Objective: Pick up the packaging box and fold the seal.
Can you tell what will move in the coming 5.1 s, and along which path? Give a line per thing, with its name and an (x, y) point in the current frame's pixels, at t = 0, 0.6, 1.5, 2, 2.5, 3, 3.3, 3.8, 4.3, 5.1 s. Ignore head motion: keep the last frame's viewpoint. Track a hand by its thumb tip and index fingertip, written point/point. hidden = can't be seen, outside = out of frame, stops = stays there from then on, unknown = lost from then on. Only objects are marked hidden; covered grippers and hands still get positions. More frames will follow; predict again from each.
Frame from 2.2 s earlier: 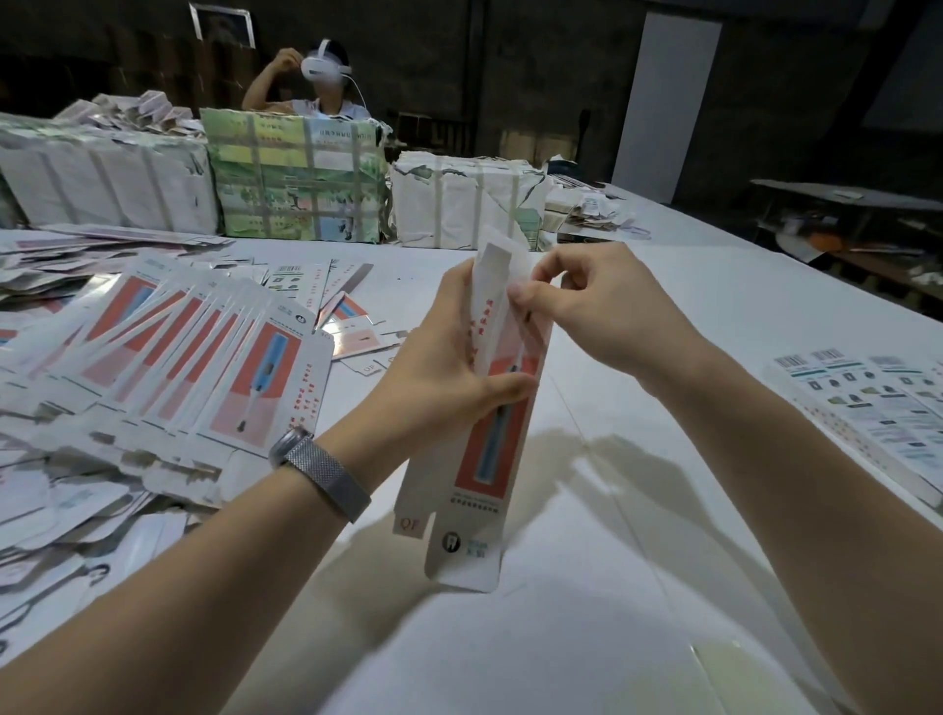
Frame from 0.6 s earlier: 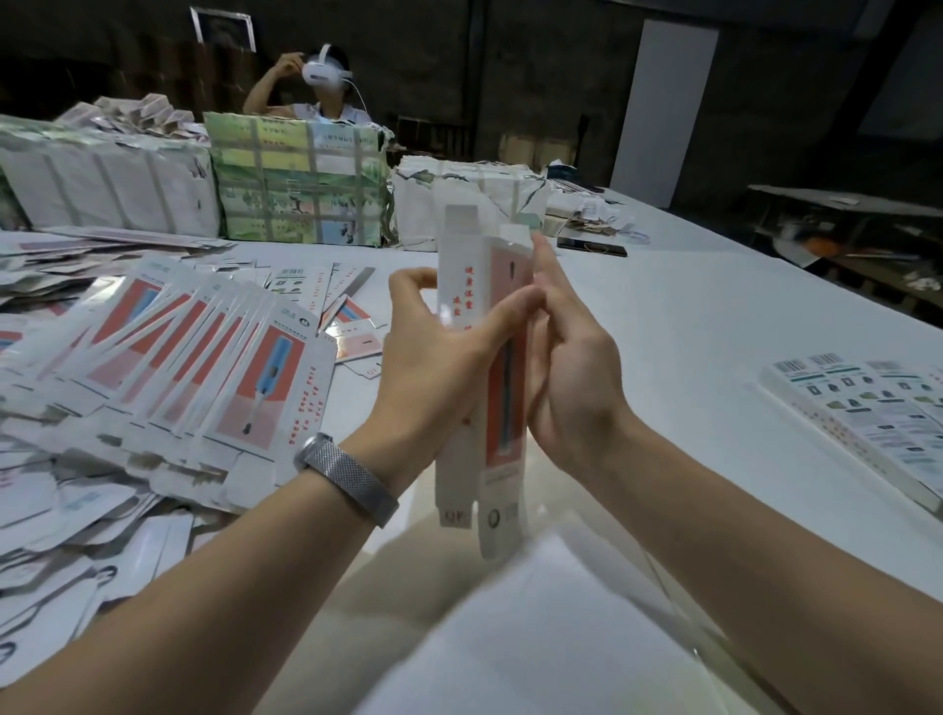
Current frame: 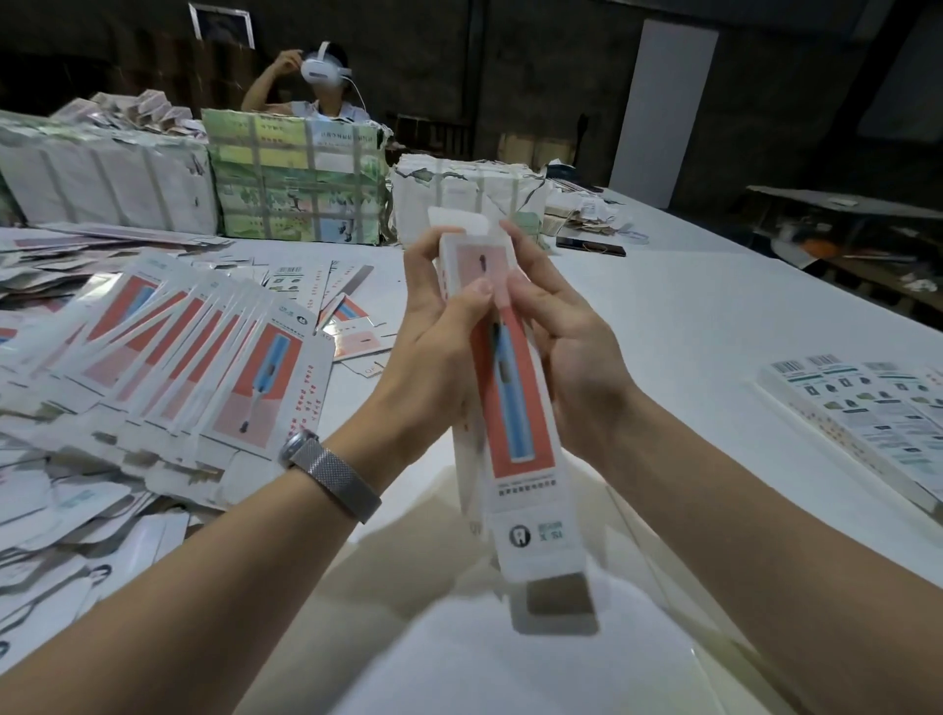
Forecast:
white and red toothbrush box: (508, 398) (530, 437) (508, 456) (513, 461) (498, 444) (521, 416) (621, 416) (833, 419) stops
white and red toothbrush box: (268, 386) (268, 386) (268, 386) (268, 386) (268, 386) (268, 386) (268, 386) (268, 386) (277, 365) (374, 339)
left hand: (486, 275)/(474, 229) (511, 305)/(478, 228) (516, 330)/(530, 275) (516, 334)/(515, 280) (490, 310)/(484, 276) (476, 263)/(461, 253) (497, 284)/(492, 257) (470, 332)/(477, 324) (339, 402)/(334, 351) (375, 299)/(400, 238)
right hand: (507, 272)/(494, 223) (536, 277)/(532, 243) (524, 294)/(504, 282) (536, 284)/(508, 295) (514, 289)/(478, 275) (466, 326)/(477, 242) (545, 360)/(553, 292) (762, 361)/(746, 343) (455, 354)/(430, 353) (461, 306)/(454, 277)

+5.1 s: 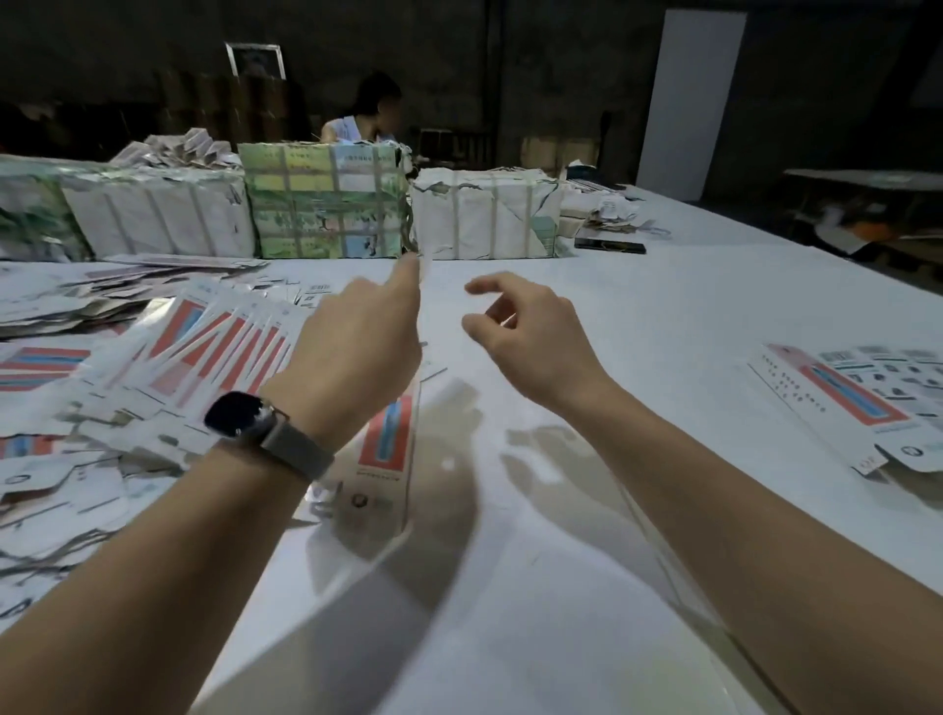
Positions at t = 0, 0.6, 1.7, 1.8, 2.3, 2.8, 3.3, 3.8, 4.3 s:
white and red toothbrush box: (386, 346) (486, 350) (467, 412) (473, 412) (483, 395) (484, 400) (483, 415) (482, 423) (485, 413)
left hand: (389, 310)/(409, 253) (508, 282)/(517, 239) (469, 283)/(532, 314) (475, 282)/(547, 327) (509, 290)/(487, 247) (514, 292)/(493, 251) (530, 302)/(507, 271) (535, 308)/(504, 246) (537, 303)/(517, 240)
right hand: (467, 313)/(460, 286) (495, 261)/(508, 215) (492, 292)/(514, 295) (503, 276)/(527, 296) (510, 268)/(530, 239) (524, 275)/(529, 243) (533, 284)/(506, 266) (520, 273)/(502, 278) (537, 256)/(511, 265)

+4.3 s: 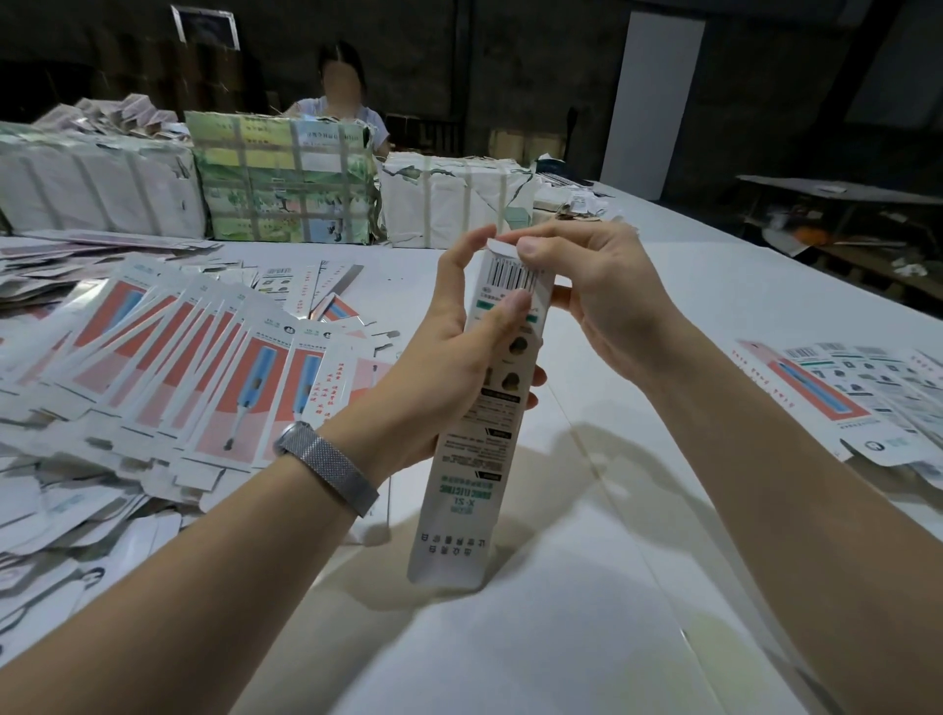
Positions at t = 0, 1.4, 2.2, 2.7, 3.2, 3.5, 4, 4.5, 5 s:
white and red toothbrush box: (483, 413) (496, 370) (805, 394) (806, 410) stops
white and red toothbrush box: (359, 413) (359, 413) (371, 445) (389, 453) (465, 362) (467, 364) (497, 373) (477, 380) (507, 380)
left hand: (526, 292)/(505, 223) (457, 217)/(492, 220) (437, 396)/(424, 378) (444, 400)/(450, 356) (459, 312)/(493, 245) (487, 268)/(532, 251) (523, 318)/(499, 245) (461, 252)/(543, 322) (511, 316)/(495, 289)
right hand: (525, 242)/(498, 251) (449, 286)/(473, 202) (724, 336)/(710, 318) (492, 353)/(479, 340) (537, 257)/(537, 225) (519, 245)/(518, 210) (539, 262)/(517, 222) (515, 238)/(508, 248) (544, 242)/(494, 236)

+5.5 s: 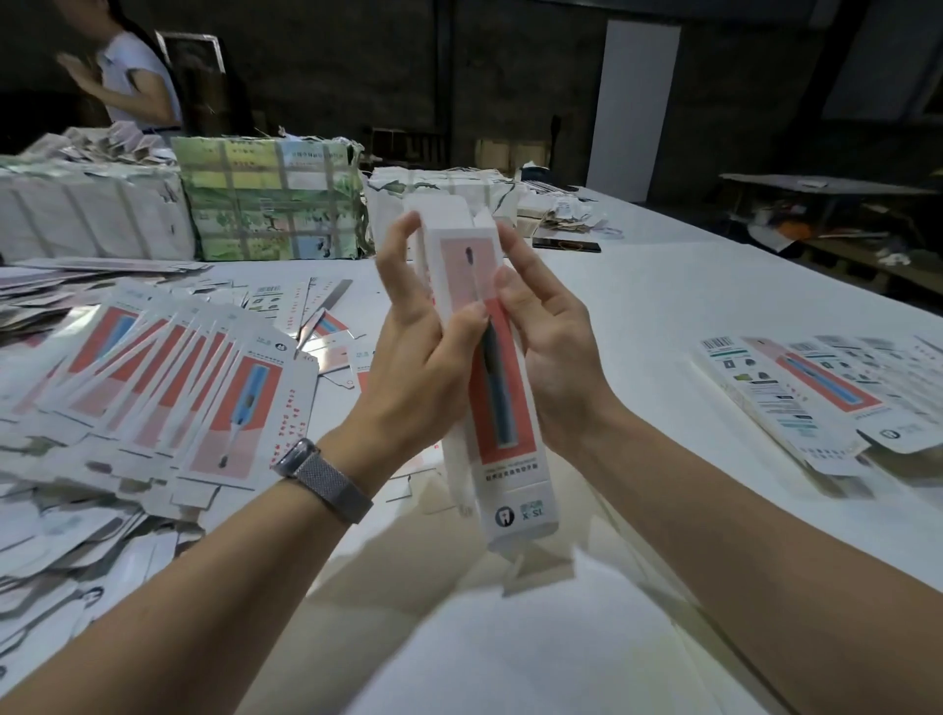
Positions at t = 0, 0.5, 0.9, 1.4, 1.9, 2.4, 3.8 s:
white and red toothbrush box: (486, 376) (475, 402) (494, 423) (491, 439) (476, 438) (466, 438) (721, 394)
left hand: (478, 290)/(422, 207) (475, 313)/(471, 251) (490, 329)/(487, 270) (492, 340)/(485, 254) (488, 345)/(499, 254) (476, 337)/(484, 279) (461, 345)/(498, 335)
right hand: (502, 267)/(494, 215) (500, 290)/(485, 260) (513, 296)/(522, 261) (510, 288)/(495, 274) (509, 285)/(499, 280) (514, 282)/(485, 279) (639, 353)/(645, 356)

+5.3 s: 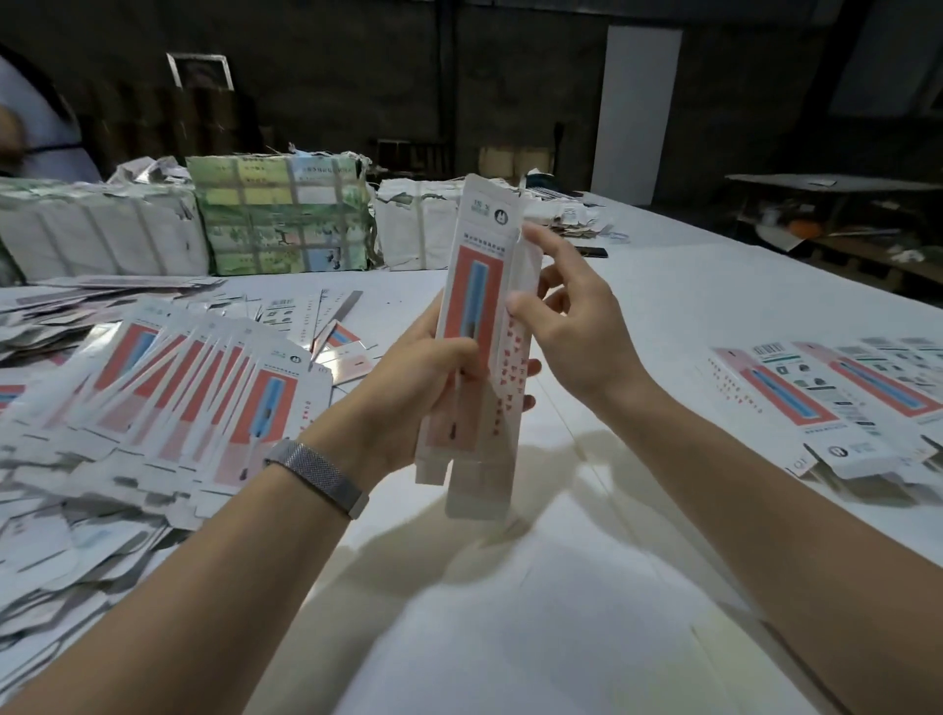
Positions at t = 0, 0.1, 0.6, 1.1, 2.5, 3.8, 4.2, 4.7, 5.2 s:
white and red toothbrush box: (479, 346) (477, 350) (492, 367) (466, 397) (494, 474) (503, 562) (509, 603) (504, 608) (481, 604)
left hand: (484, 371)/(505, 297) (483, 343)/(510, 307) (537, 351)/(490, 280) (490, 349)/(507, 267) (518, 337)/(496, 309) (475, 384)/(447, 319) (511, 401)/(489, 317) (509, 406)/(512, 350) (482, 390)/(483, 358)
right hand: (517, 282)/(524, 223) (516, 280)/(527, 215) (533, 260)/(556, 185) (504, 281)/(500, 253) (501, 288)/(528, 307) (508, 375)/(502, 317) (526, 367)/(509, 360) (530, 361)/(517, 373) (526, 349)/(487, 360)

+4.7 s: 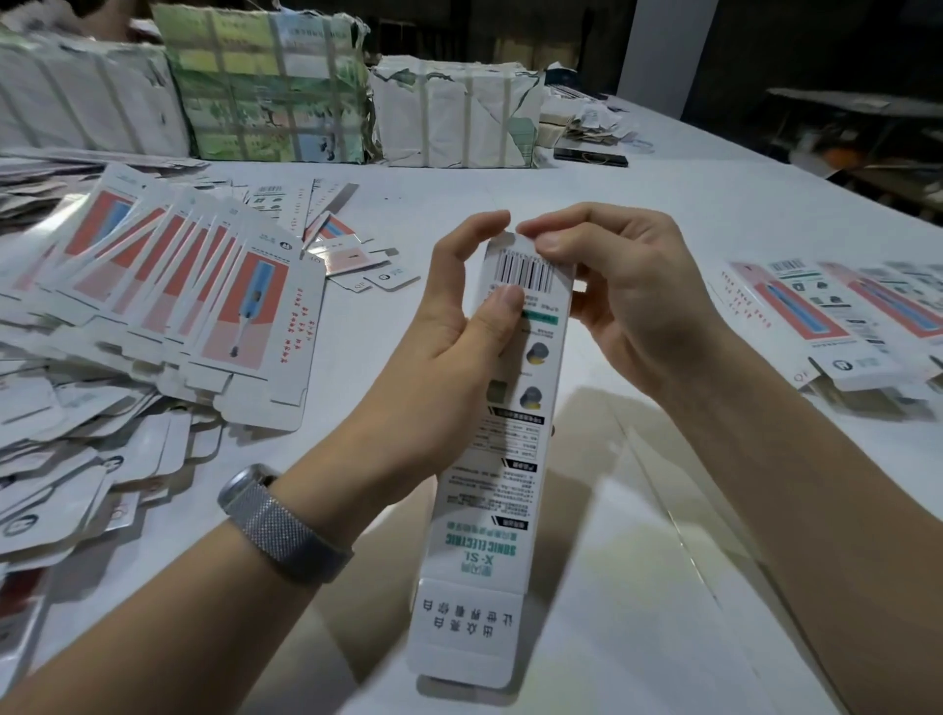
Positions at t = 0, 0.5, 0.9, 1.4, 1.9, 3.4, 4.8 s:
white and red toothbrush box: (495, 454) (471, 443) (473, 438) (540, 361) (802, 319) stops
white and red toothbrush box: (255, 310) (255, 310) (255, 310) (255, 310) (255, 310) (402, 295) (434, 390)
left hand: (512, 285)/(520, 220) (484, 264)/(487, 228) (469, 257)/(470, 232) (486, 236)/(460, 175) (440, 308)/(463, 290) (399, 255)/(356, 134) (582, 317)/(499, 310)
right hand: (538, 241)/(523, 249) (535, 223)/(491, 234) (513, 247)/(477, 235) (471, 314)/(489, 223) (746, 296)/(749, 281) (433, 230)/(470, 143) (487, 253)/(544, 266)

